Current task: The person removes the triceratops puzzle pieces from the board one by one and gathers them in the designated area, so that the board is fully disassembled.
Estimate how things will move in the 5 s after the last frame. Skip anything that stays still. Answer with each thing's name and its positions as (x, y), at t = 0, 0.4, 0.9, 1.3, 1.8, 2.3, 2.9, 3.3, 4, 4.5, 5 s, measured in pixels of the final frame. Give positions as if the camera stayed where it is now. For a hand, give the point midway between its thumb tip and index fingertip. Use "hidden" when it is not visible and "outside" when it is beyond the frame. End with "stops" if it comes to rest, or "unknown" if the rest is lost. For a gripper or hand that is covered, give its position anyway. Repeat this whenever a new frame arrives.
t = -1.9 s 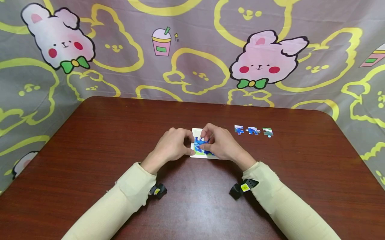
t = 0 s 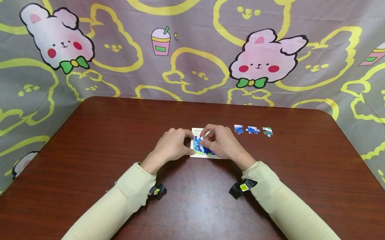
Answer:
light blue puzzle piece: (198, 141) (199, 141) (204, 136) (205, 135) (208, 132) (209, 130) (210, 130) (220, 128) (238, 130) (246, 136) (242, 141)
left hand: (194, 145) (195, 146) (197, 148) (198, 148) (199, 149) (202, 150) stops
right hand: (200, 141) (201, 143) (205, 137) (207, 136) (209, 133) (210, 132) (211, 132) (221, 129) (240, 131) (249, 138) (245, 142)

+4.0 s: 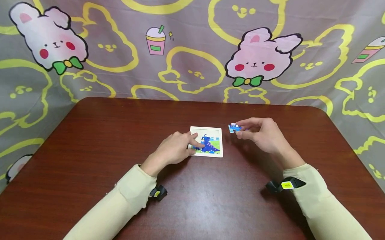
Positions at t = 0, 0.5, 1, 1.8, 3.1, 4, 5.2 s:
light blue puzzle piece: (235, 129) (243, 135) (239, 139) (237, 139) hidden hidden hidden
right hand: (237, 130) (245, 136) (242, 140) (242, 141) (230, 136) (206, 140) (207, 139)

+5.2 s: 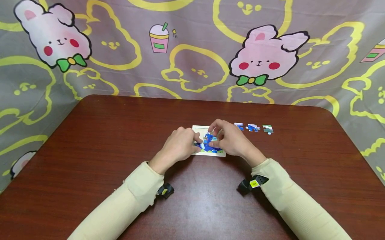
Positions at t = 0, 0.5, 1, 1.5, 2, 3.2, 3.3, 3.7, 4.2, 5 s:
dark blue puzzle piece: (209, 138) (209, 138) (208, 138) (208, 138) (208, 138) (210, 135) (212, 134) (214, 134) (227, 132) (254, 135)
right hand: (209, 138) (210, 138) (208, 139) (208, 139) (209, 140) (212, 135) (213, 134) (217, 133) (229, 132) (256, 136)

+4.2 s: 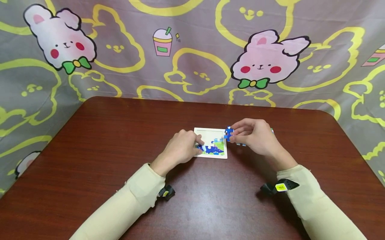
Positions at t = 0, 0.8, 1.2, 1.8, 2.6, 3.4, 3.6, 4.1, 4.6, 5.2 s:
dark blue puzzle piece: (229, 134) (255, 138) (257, 142) stops
left hand: (203, 148) (203, 148) (203, 148) (203, 148) (203, 148) (203, 147) (207, 148) (212, 151) stops
right hand: (231, 134) (258, 138) (260, 142) (259, 145) (260, 144) (248, 139) (238, 141) (221, 143) (219, 145) (220, 146)

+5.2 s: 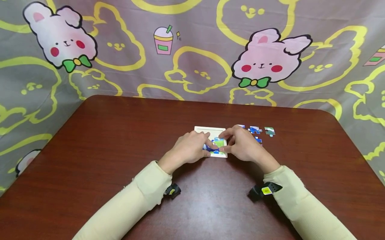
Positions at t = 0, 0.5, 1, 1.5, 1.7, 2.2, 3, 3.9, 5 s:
green and sky-blue puzzle piece: (220, 142) (220, 141) (219, 141) (220, 140) (220, 140) (220, 141) (221, 141) (221, 140) (258, 132)
right hand: (220, 145) (220, 144) (220, 143) (221, 143) (221, 142) (221, 142) (222, 142) (222, 142) (260, 133)

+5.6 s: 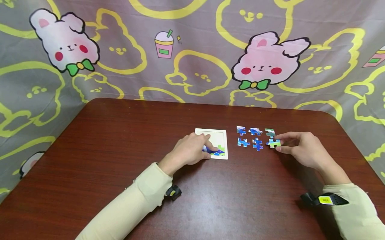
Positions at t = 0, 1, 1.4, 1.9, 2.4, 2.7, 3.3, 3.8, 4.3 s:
right hand: (276, 144) (276, 147) (276, 146) (276, 146) (275, 146) (275, 146) (275, 146) (256, 140) (219, 142)

